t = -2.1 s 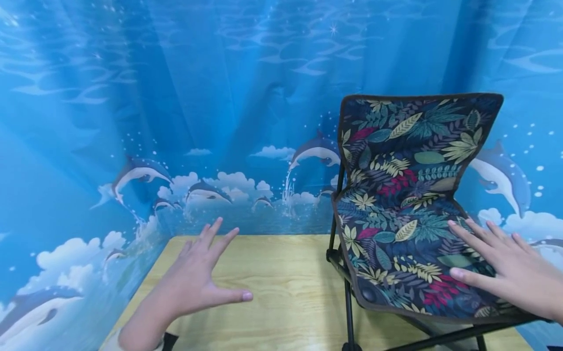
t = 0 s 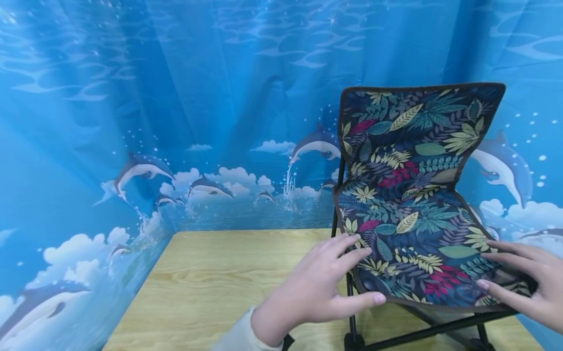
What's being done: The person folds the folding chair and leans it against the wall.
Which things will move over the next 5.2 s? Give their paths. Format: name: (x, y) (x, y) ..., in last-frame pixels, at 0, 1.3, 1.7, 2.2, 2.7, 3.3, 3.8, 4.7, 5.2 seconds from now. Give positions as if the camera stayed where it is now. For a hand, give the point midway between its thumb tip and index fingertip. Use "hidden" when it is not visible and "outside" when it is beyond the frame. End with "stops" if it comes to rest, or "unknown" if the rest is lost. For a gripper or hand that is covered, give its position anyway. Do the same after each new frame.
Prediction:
left hand: (378, 272) (399, 291) stops

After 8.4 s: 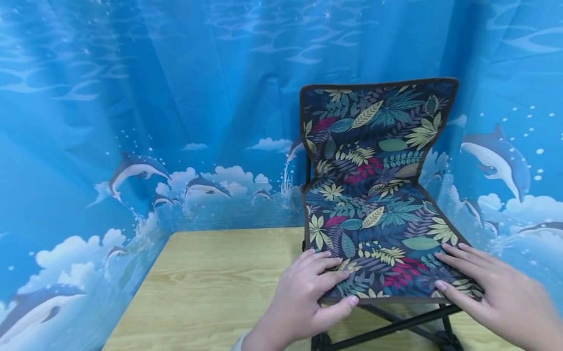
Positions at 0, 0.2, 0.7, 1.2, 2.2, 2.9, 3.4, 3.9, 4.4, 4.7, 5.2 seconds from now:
leaf-patterned folding chair: (370, 200) (370, 199) (372, 200) (370, 200) (372, 199) (374, 199) (376, 200) (377, 200) (379, 200) stops

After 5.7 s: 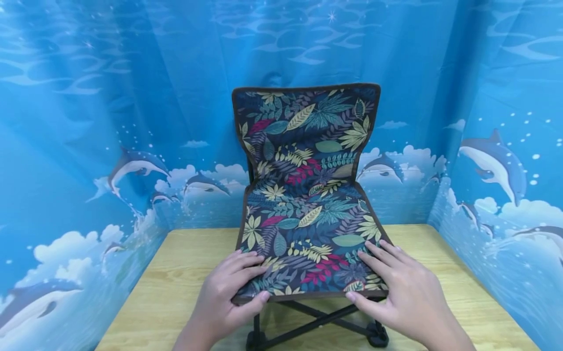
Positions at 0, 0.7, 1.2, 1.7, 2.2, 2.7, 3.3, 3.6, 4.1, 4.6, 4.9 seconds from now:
left hand: (267, 280) (266, 281) (267, 280) (271, 281) (281, 288) (281, 285) stops
right hand: (351, 274) (351, 277) (359, 284) (358, 279) stops

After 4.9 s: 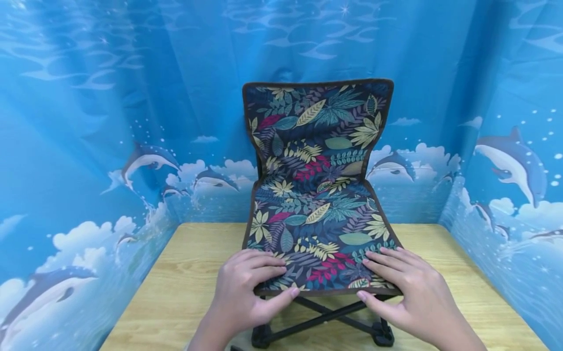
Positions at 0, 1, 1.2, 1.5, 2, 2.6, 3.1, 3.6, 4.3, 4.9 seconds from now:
left hand: (292, 281) (293, 279) (293, 276) (295, 272) (296, 268) (296, 265) (297, 261) (300, 258) (309, 257) (318, 256)
right hand: (358, 277) (360, 272) (359, 271) (358, 269) (355, 266) (351, 261) (349, 256) (346, 251) stops

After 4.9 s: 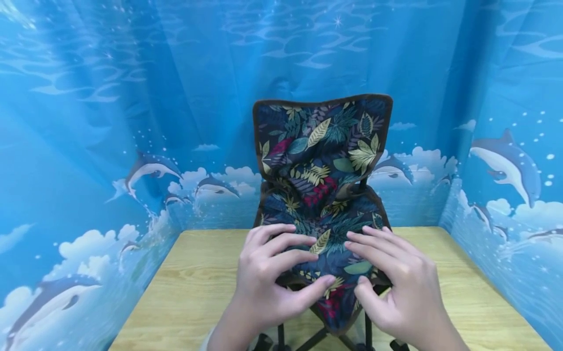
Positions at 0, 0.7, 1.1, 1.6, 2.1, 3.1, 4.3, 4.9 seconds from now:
left hand: (324, 270) (332, 268) (327, 264) (330, 249) (316, 257) (314, 263) (320, 266) (323, 265)
right hand: (353, 261) (351, 257) (346, 255) (344, 259) stops

